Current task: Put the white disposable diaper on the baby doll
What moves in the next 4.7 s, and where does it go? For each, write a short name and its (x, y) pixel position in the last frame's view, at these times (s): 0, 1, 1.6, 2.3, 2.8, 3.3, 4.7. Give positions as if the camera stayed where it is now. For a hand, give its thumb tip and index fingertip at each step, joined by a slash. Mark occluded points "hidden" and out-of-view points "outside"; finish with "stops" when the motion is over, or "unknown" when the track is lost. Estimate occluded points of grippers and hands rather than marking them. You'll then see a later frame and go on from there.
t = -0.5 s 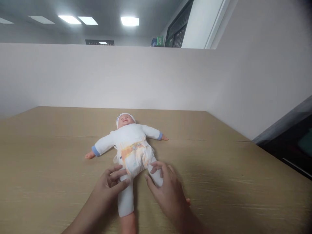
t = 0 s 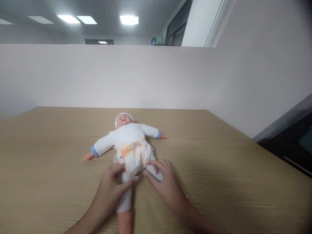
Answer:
left hand: (136, 176)/(132, 173) (139, 170)/(138, 168) (138, 172)/(139, 168) (133, 173)/(130, 171) (133, 171)/(133, 162) (132, 172)/(131, 166) (128, 168)/(128, 172)
right hand: (148, 172)/(147, 166) (153, 178)/(149, 166) (150, 174)/(148, 167) (144, 173)/(146, 165) (141, 168)/(144, 172) unknown

